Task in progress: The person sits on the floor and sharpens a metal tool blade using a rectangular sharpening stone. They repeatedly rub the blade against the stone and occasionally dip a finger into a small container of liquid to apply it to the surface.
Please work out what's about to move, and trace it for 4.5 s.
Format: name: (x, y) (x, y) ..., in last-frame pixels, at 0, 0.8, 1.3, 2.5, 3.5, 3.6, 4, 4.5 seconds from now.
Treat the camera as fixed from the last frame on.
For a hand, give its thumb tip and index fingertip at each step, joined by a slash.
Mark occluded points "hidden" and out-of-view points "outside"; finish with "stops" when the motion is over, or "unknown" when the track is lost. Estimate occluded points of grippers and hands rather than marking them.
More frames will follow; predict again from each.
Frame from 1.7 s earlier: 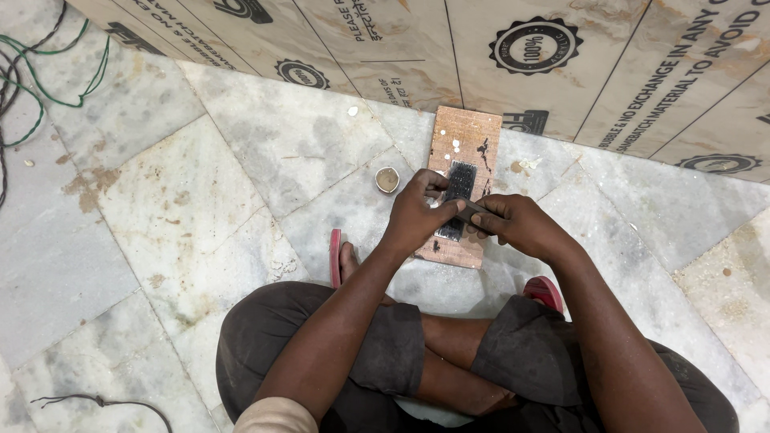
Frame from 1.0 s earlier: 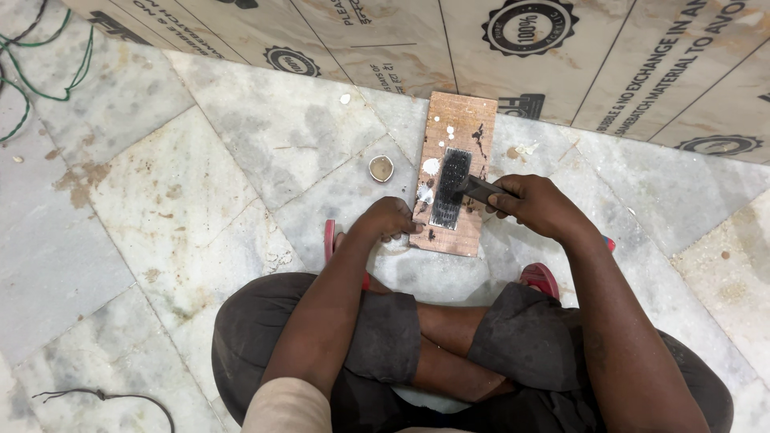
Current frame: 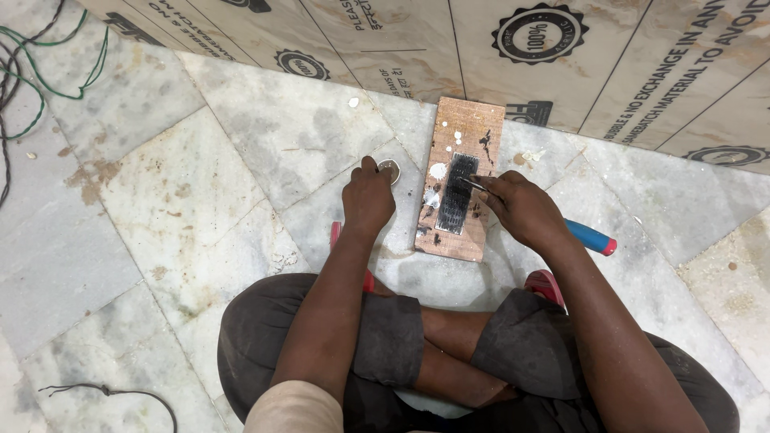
chisel with blue and red handle: (541, 215) (539, 216) (542, 214) (520, 213) (448, 176) (450, 178) (475, 204) (553, 233)
left hand: (380, 190)/(387, 178) (386, 188)/(389, 182) (420, 197)/(420, 196) (408, 168)/(395, 170) (369, 123)/(363, 127) (370, 124)/(363, 128) (383, 135)/(378, 137) (432, 205)/(428, 191)
right hand: (482, 196)/(482, 185) (484, 195)/(483, 178) (490, 193)/(487, 175) (461, 209)/(469, 174) (395, 178)/(400, 169) (394, 178)/(397, 167) (437, 205)/(435, 173) (506, 219)/(495, 197)

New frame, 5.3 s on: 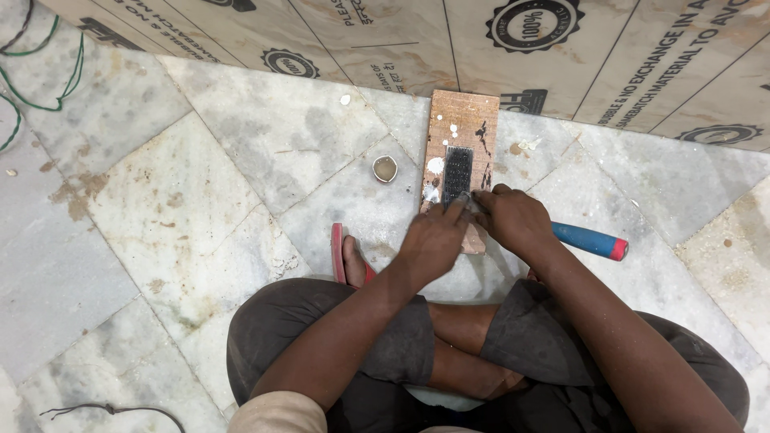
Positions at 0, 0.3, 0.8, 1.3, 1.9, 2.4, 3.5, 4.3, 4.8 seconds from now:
chisel with blue and red handle: (541, 226) (544, 230) (537, 200) (537, 193) (542, 239) (542, 237) (545, 218) (541, 250) (540, 244)
left hand: (457, 246)/(462, 211) (460, 272)/(464, 215) (453, 233)/(460, 182) (450, 232)/(462, 177) (433, 272)/(455, 221) (438, 271)/(463, 218) (450, 250)/(468, 188) (443, 286)/(460, 226) (442, 282)/(458, 222)
right hand: (476, 218)/(478, 198) (475, 223)/(485, 215) (476, 193)/(477, 172) (480, 181)/(479, 168) (485, 228)/(476, 203) (485, 227)/(476, 201) (492, 211)/(480, 183) (486, 238)/(474, 209) (481, 234)/(470, 208)

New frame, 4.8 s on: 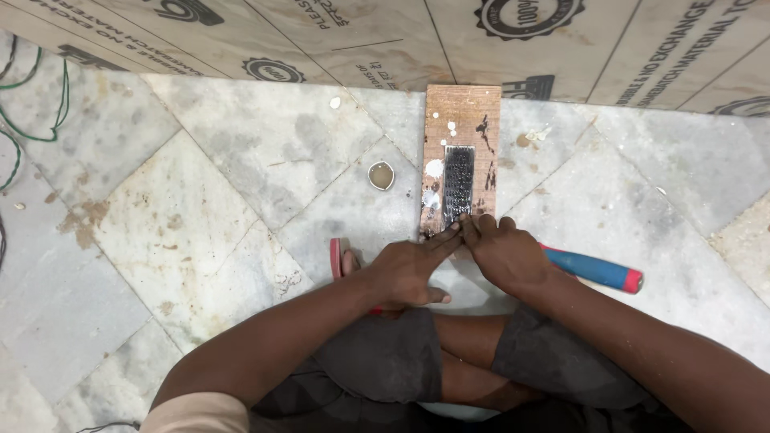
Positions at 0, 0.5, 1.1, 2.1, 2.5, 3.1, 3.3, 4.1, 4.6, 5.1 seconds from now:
chisel with blue and red handle: (546, 253) (546, 250) (546, 211) (550, 191) (553, 220) (553, 182) (551, 231) (555, 190) (550, 188) (542, 196)
left hand: (445, 298)/(457, 233) (446, 299)/(457, 231) (442, 258)/(452, 197) (452, 248)/(459, 183) (464, 267)/(468, 200) (457, 238)/(463, 175) (452, 275)/(465, 214) (455, 233)/(468, 170) (454, 235)/(466, 170) (447, 238)/(460, 174)
right hand: (483, 244)/(469, 216) (487, 243)/(468, 211) (493, 209)/(474, 177) (492, 189)/(479, 154) (494, 215)/(482, 187) (491, 188)/(480, 157) (481, 229)/(476, 203) (493, 182)/(485, 153) (485, 180)/(477, 152) (483, 188)/(473, 160)

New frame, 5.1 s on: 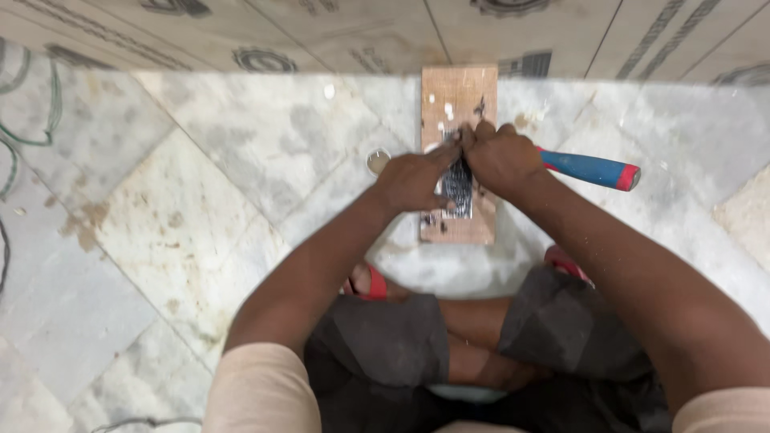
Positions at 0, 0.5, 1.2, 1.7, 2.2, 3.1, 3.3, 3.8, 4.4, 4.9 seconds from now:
chisel with blue and red handle: (543, 158) (544, 155) (542, 205) (539, 215) (549, 220) (555, 192) (555, 195) (557, 197) (541, 216) (512, 233)
left hand: (444, 206)/(455, 138) (449, 206)/(458, 143) (442, 252)/(455, 185) (435, 261)/(450, 196) (443, 264)/(461, 199) (461, 237)/(469, 165) (462, 238)/(463, 176) (460, 249)/(464, 183) (490, 184)/(480, 158) (488, 192)/(479, 202)
right hand: (480, 153)/(468, 123) (480, 153)/(469, 122) (480, 200)/(462, 171) (478, 206)/(462, 176) (486, 206)/(468, 174) (487, 184)/(481, 154) (490, 188)/(477, 156) (485, 196)/(481, 171) (548, 145)/(508, 159) (537, 178)/(480, 200)

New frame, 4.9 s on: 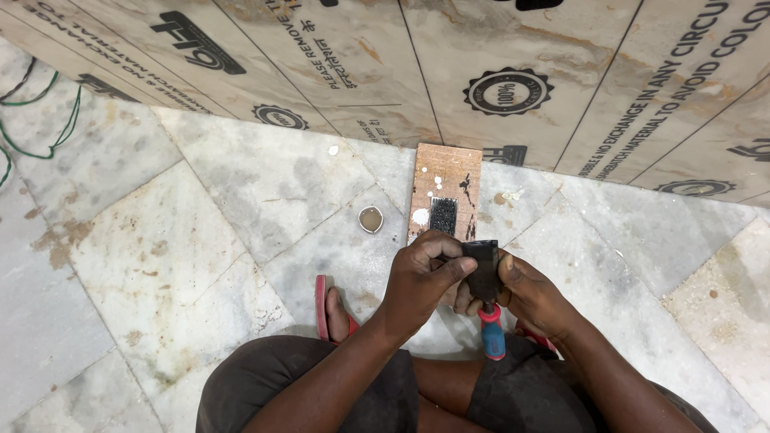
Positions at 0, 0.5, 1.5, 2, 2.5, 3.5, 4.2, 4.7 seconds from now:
chisel with blue and red handle: (488, 301) (488, 269) (498, 267) (500, 244) (499, 237) (503, 227) (498, 259) (499, 255)
left hand: (471, 262)/(463, 270) (433, 226)/(435, 230) (497, 274)/(493, 256) (505, 255)/(488, 244) (502, 251)/(492, 243) (503, 232)/(494, 225) (498, 262)/(492, 257) (500, 258)/(492, 248)
right hand: (511, 257)/(464, 272) (481, 287)/(468, 269) (528, 290)/(526, 265) (525, 263)/(523, 243) (525, 265)/(526, 252) (530, 256)/(532, 241) (525, 285)/(519, 259) (522, 281)/(518, 258)

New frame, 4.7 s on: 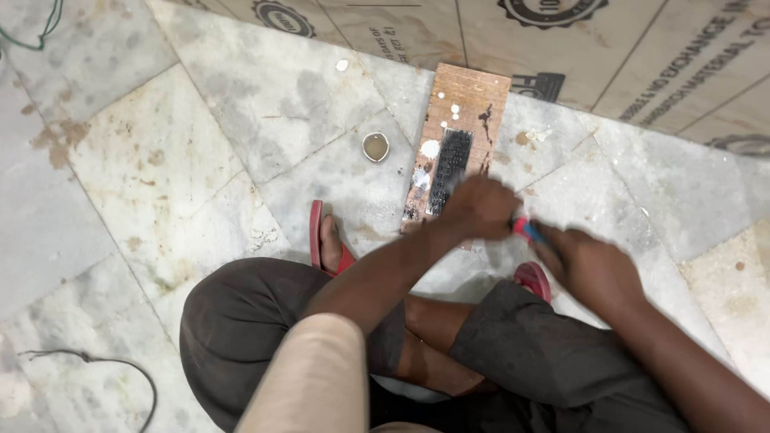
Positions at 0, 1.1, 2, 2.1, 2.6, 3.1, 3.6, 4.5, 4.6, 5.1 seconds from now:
chisel with blue and red handle: (515, 221) (516, 210) (509, 249) (511, 215) (514, 209) (521, 205) (518, 208) (521, 248) (531, 200) (523, 202)
left hand: (515, 224)/(507, 212) (521, 224)/(509, 206) (499, 250)/(503, 248) (502, 221)/(502, 219) (505, 211)/(499, 209) (516, 207)/(511, 206) (508, 219)/(508, 214) (514, 247)/(514, 241) (528, 201)/(523, 195) (512, 206)/(508, 202)
right hand: (537, 253)/(536, 227) (542, 241)/(539, 219) (532, 284)/(528, 257) (535, 245)/(530, 228) (536, 241)/(537, 224) (547, 237)/(546, 214) (545, 236)/(548, 218) (546, 271)/(546, 242) (550, 228)/(552, 205) (541, 229)/(542, 207)

